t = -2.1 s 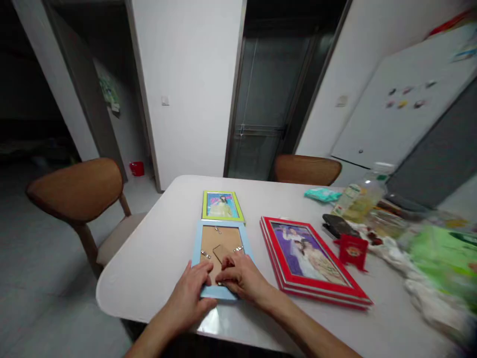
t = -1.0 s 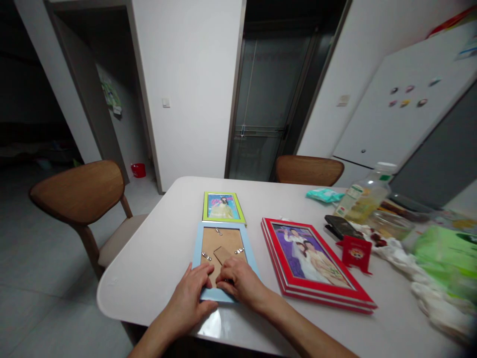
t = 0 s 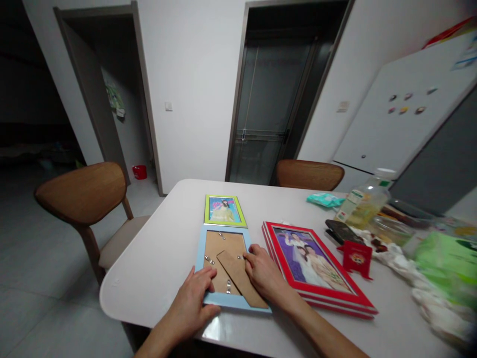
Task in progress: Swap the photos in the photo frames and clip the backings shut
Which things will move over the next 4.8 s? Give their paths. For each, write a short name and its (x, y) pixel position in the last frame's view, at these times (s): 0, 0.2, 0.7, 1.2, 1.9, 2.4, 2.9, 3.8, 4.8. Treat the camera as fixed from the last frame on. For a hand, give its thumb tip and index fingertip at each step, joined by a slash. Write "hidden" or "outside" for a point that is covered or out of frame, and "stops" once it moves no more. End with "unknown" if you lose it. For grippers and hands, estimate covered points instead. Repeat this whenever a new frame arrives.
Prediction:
light blue photo frame: (227, 265) (227, 263) (227, 264) (230, 267) (230, 267) (239, 257) (283, 219) (314, 255) (309, 256)
lime green photo frame: (224, 210) (224, 210) (224, 210) (224, 210) (224, 210) (224, 210) (224, 210) (224, 210) (220, 279)
photo of girl in yellow dress with paper insert: (224, 210) (224, 210) (224, 210) (224, 210) (224, 210) (224, 210) (224, 210) (224, 210) (220, 275)
left hand: (212, 310)/(217, 292) (213, 309)/(218, 294) (213, 308)/(217, 296) (214, 313)/(220, 295) (225, 332)/(227, 309) (265, 290)/(251, 280) unknown
right hand: (247, 260)/(244, 263) (232, 263)/(224, 257) (211, 270)/(209, 267) (224, 235)/(224, 238) (233, 233)/(231, 238) (248, 263)/(234, 263) (342, 250)/(347, 233) (315, 264)/(302, 247) (260, 272)/(256, 254)

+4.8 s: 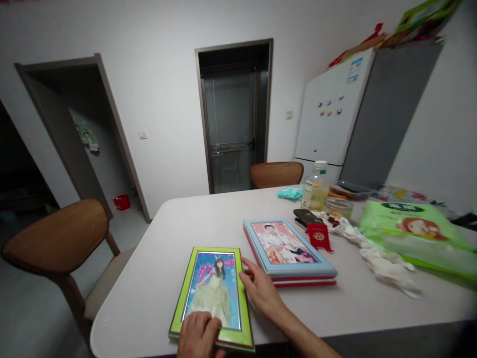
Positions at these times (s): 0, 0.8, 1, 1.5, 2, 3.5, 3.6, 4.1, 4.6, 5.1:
lime green photo frame: (214, 292) (211, 280) (212, 283) (214, 285) (213, 286) (214, 289) (214, 289) (214, 291) (213, 297) (213, 286)
brown backing board with stand: hidden (197, 295) (198, 297) (200, 298) (198, 300) (196, 305) (195, 304) (197, 306) (195, 294) (144, 303)
left hand: (222, 342)/(222, 325) (186, 328)/(176, 304) (191, 338)/(184, 310) (196, 346)/(199, 325) (197, 344)/(197, 312) (196, 347)/(197, 312) (196, 348)/(197, 314) (195, 348)/(196, 312) (192, 332)/(189, 298) (139, 303)/(142, 291)
right hand: (242, 271)/(238, 257) (221, 311)/(204, 293) (225, 311)/(206, 301) (215, 320)/(206, 316) (198, 294)/(197, 289) (219, 264)/(218, 263) (213, 261)/(213, 263) (208, 267)/(207, 257) (211, 286)/(209, 282) (225, 279)/(226, 263)

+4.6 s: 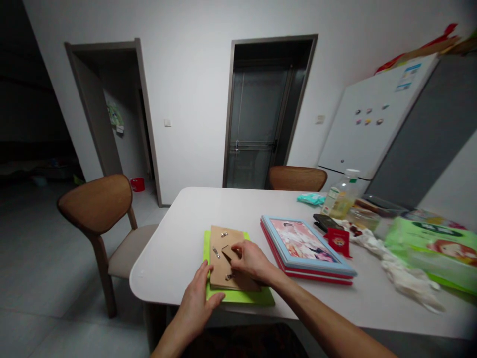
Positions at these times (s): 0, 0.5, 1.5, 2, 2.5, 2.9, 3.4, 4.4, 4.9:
lime green photo frame: (235, 271) (233, 263) (234, 255) (237, 265) stops
brown backing board with stand: (231, 259) (185, 258) (175, 263) stops
photo of girl in yellow dress with paper insert: hidden (231, 262) (225, 243) (195, 265) (200, 264) (217, 259) (225, 258) (256, 271) (262, 275)
left hand: (218, 292)/(215, 266) (173, 262)/(173, 254) (230, 267)/(235, 245) (178, 268)/(177, 259) (186, 270)/(182, 262) (205, 275)/(201, 260) (216, 279)/(213, 262) (233, 294)/(241, 278) (239, 303)/(251, 292)
right hand: (235, 261)/(232, 258) (246, 258)/(247, 246) (247, 250)/(252, 229) (259, 266)/(257, 252) (233, 265)/(228, 260) (234, 247)/(229, 243) (239, 245)/(234, 235) (238, 241)/(220, 239) (234, 238)/(232, 245)

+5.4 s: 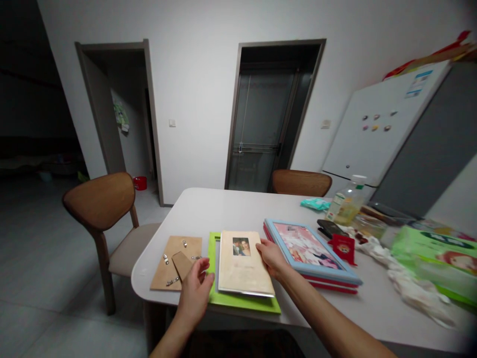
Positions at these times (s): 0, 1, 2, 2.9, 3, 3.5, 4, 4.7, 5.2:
brown backing board with stand: (178, 263) (181, 265) (235, 265) stops
photo of girl in yellow dress with paper insert: (244, 263) (235, 266) hidden hidden hidden hidden hidden hidden hidden
left hand: (213, 273)/(211, 261) (191, 291)/(190, 268) (229, 293)/(233, 279) (231, 308)/(232, 291) (231, 308)/(232, 292) (228, 305)/(229, 281) (228, 307)/(229, 282) (227, 305)/(230, 286) (227, 308)/(228, 279)
right hand: (255, 245)/(249, 239) (232, 253)/(233, 247) (253, 283)/(243, 270) (241, 291)/(232, 291) (240, 294)/(231, 294) (253, 264)/(247, 259) (243, 267)/(240, 265) (222, 270)/(216, 268) (234, 244)/(231, 248)

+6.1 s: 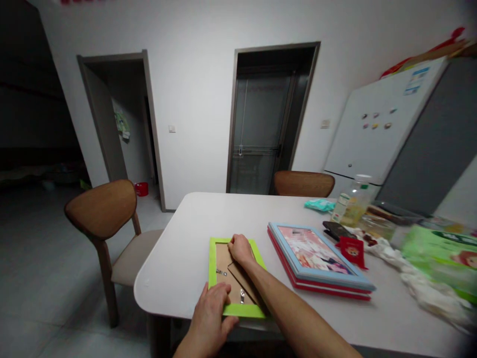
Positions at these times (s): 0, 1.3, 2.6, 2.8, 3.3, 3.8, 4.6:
light blue photo frame: (315, 254) (315, 254) (239, 244) (236, 229) stops
lime green photo frame: (238, 273) (343, 236) (246, 218) (244, 229) (244, 229) (244, 229) (236, 227)
photo of girl in yellow dress with paper insert: hidden (314, 237) (237, 222) (237, 225) stops
stack of red photo frames: (324, 290) (324, 290) (243, 248) (241, 253) stops
left hand: (232, 322)/(233, 290) (296, 255)/(282, 241) (217, 251)/(214, 234) (214, 250)/(209, 235) (254, 224)/(229, 187) (227, 205)/(239, 220) (231, 242)/(234, 251)
right hand: (233, 242)/(231, 244) (337, 244)/(331, 231) (253, 230)/(250, 224) (261, 228)/(262, 220) (254, 221)/(261, 183) (264, 207)/(254, 225) (242, 250)/(238, 242)

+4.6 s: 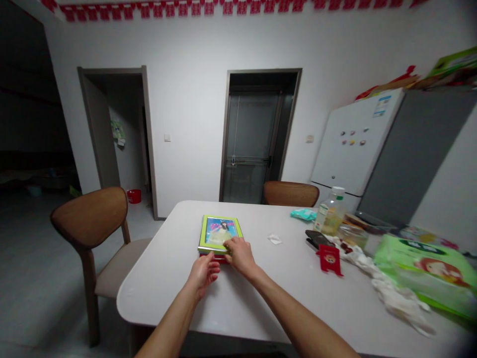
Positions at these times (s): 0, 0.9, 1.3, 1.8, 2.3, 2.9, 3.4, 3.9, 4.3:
lime green photo frame: (221, 234) (242, 308) (233, 308) stops
brown backing board with stand: hidden (242, 308) (233, 307) stops
left hand: (215, 248)/(218, 257) (271, 352)/(275, 332) (263, 354)/(266, 340) (211, 312)/(207, 286) (204, 310)/(208, 286) stops

